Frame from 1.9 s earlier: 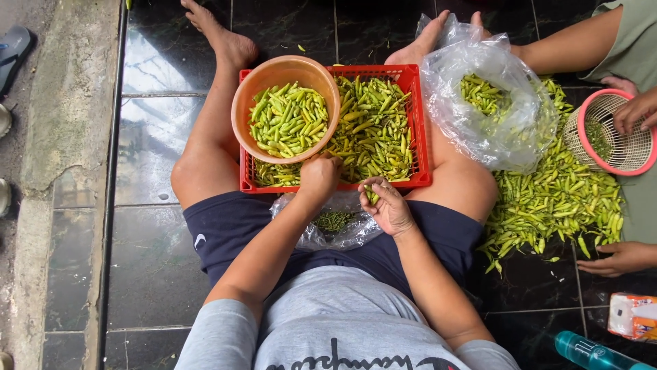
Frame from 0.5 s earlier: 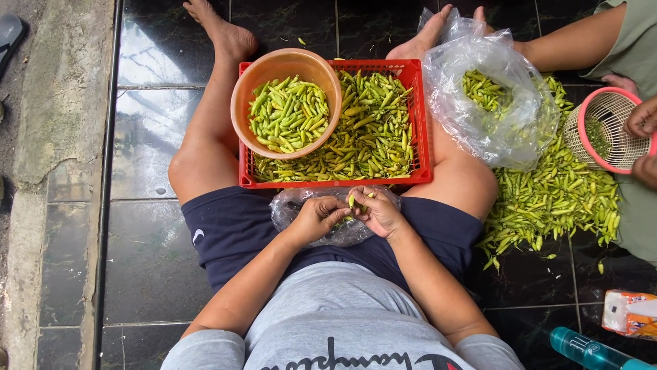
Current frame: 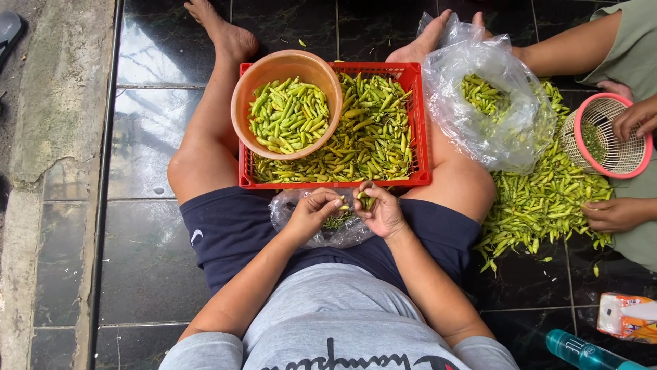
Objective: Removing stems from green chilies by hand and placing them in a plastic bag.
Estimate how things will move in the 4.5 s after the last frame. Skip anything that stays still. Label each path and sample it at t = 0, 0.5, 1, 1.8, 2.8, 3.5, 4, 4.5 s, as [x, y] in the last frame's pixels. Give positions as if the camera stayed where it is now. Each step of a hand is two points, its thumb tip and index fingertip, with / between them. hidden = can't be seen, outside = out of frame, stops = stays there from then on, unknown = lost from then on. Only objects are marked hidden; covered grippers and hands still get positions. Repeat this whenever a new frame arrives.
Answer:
handful of green chilies: [365, 200] [359, 201] [357, 201] [354, 204] [379, 191] [360, 196] [358, 200] [377, 192]
left hand: [340, 201]/[343, 201] [339, 199]/[337, 200] [335, 202]/[336, 202] [339, 212]/[339, 211] [332, 155]/[336, 146] [345, 204]/[343, 201] [346, 206]/[346, 205] [352, 208]/[340, 206]
right hand: [367, 189]/[363, 186] [344, 204]/[345, 197] [346, 199]/[346, 193] [347, 202]/[348, 199] [384, 176]/[376, 176] [354, 192]/[352, 187] [355, 190]/[353, 192] [377, 179]/[375, 177]

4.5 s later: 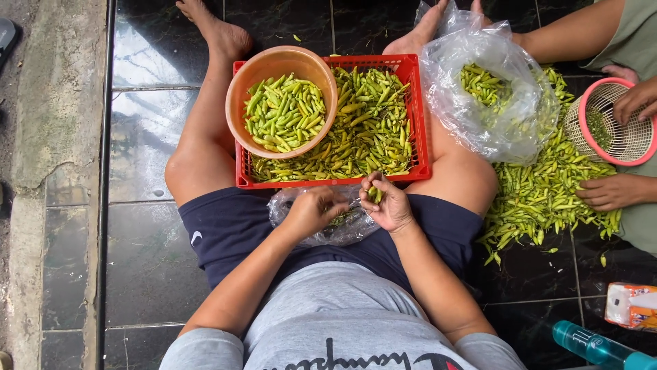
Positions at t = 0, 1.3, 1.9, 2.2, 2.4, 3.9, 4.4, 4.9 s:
handful of green chilies: [375, 193] [354, 192] [356, 197] [352, 201] [353, 203] [374, 199] [363, 202] [362, 202]
left hand: [349, 210]/[337, 208] [343, 207]/[342, 204] [343, 208]/[345, 205] [337, 212]/[336, 210] [336, 210]/[337, 209] [350, 167]/[344, 162] [352, 191]/[348, 195] [339, 187]/[341, 196]
right hand: [375, 180]/[372, 178] [353, 193]/[354, 189] [360, 186]/[357, 190] [351, 193]/[347, 190] [347, 195]/[346, 195] [374, 183]/[368, 182] [351, 194]/[353, 192] [351, 196]/[351, 193]

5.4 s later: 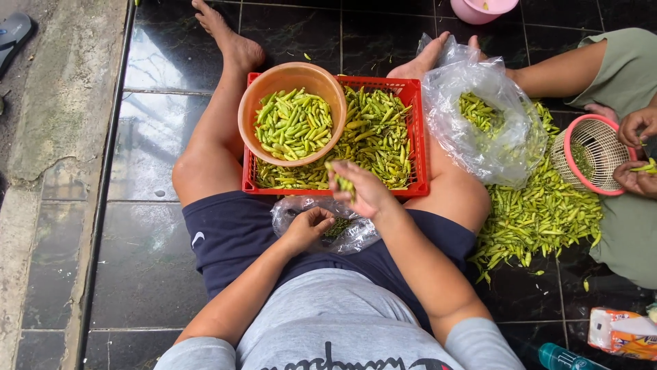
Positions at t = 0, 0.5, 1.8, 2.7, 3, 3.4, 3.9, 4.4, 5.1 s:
small clear snack packet: hidden hidden [463, 301] [406, 227] [395, 225] [390, 216] [365, 216] [360, 210] [357, 210]
handful of peanuts: hidden hidden hidden [402, 229] [392, 228] [390, 218] [362, 219] [355, 217] hidden
left hand: [334, 223]/[332, 221] [335, 231]/[333, 229] [336, 236]/[333, 234] [388, 226]/[394, 222] [372, 222]/[372, 221] [360, 205]/[371, 195] [352, 191]/[371, 195] [346, 184]/[356, 205] [345, 185]/[359, 198]
right hand: [337, 164]/[333, 166] [353, 146]/[341, 136] [472, 310]/[468, 308] [424, 229]/[421, 228] [415, 227]/[407, 206] [421, 216]/[416, 195] [375, 214]/[368, 210] [363, 214]/[363, 200] [367, 210]/[364, 210]

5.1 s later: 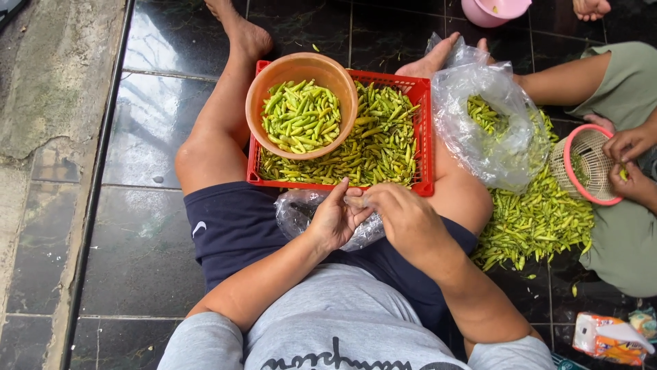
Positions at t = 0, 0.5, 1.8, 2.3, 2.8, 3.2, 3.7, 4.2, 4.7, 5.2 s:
small clear snack packet: [357, 202] [363, 207] [365, 207] [376, 208] hidden hidden hidden hidden hidden hidden
handful of peanuts: hidden hidden [346, 208] [321, 195] [330, 214] [335, 209] [332, 212] [329, 212] hidden hidden
left hand: [344, 178]/[357, 192] [349, 180]/[366, 188] [345, 182]/[360, 186] [313, 171]/[333, 165] [328, 190]/[348, 183] [330, 189]/[349, 184] [331, 194]/[349, 192] [331, 195]/[347, 196] [323, 194]/[310, 211] [329, 196]/[329, 210]
right hand: [371, 201]/[368, 202] [361, 204]/[363, 201] [368, 204]/[364, 205] [368, 210]/[370, 200] [334, 212]/[332, 203] [343, 217]/[343, 207] outside outside [368, 153]/[365, 145] [357, 172]/[354, 164]

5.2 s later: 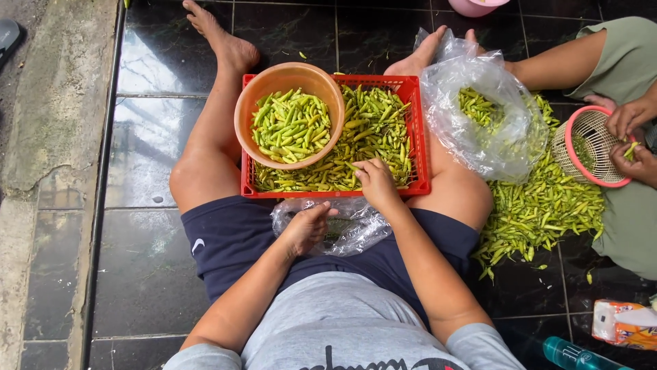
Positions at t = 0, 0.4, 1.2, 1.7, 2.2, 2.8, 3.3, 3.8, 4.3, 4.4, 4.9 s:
handful of green chilies: [353, 168] [346, 204] [344, 208] [357, 204] [352, 203] [345, 202] [346, 205] [346, 213] [381, 180] [373, 173] [361, 172]
left hand: [328, 202]/[329, 216] [334, 208]/[331, 219] [338, 215]/[339, 211] [339, 219]/[340, 214] [336, 219]/[340, 215] [337, 214]/[339, 211] [338, 215]/[338, 211] [341, 219]/[340, 216] [342, 224]/[344, 217] [341, 222]/[344, 217] [340, 217]/[342, 214]
right hand: [356, 174]/[352, 166] [339, 212]/[337, 205] [350, 202]/[341, 202] [362, 193]/[351, 194] [366, 175]/[368, 166] [344, 205]/[344, 195] [346, 205]/[345, 198] [347, 206]/[345, 204] [377, 167]/[380, 165] [358, 176]/[361, 175] [362, 180]/[367, 177]

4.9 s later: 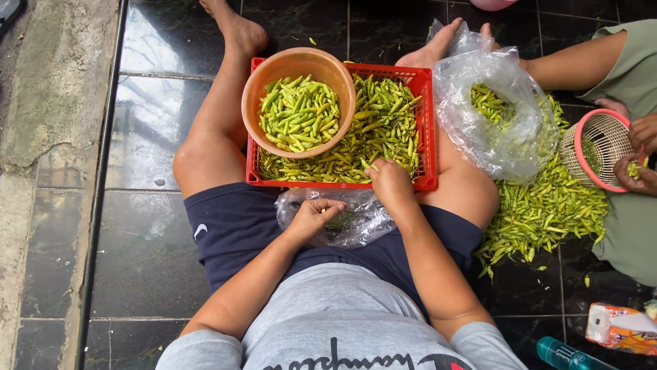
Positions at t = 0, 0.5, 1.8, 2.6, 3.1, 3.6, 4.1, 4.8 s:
handful of green chilies: [366, 165] [349, 209] [354, 206] [352, 207] [347, 211] [367, 200] [364, 199] [363, 197]
right hand: [367, 173]/[372, 171] [349, 214]/[354, 211] [351, 209]/[349, 208] [352, 210]/[351, 208] [348, 214]/[348, 211] [370, 195]/[359, 189] [373, 186]/[365, 186] [377, 180]/[370, 173]

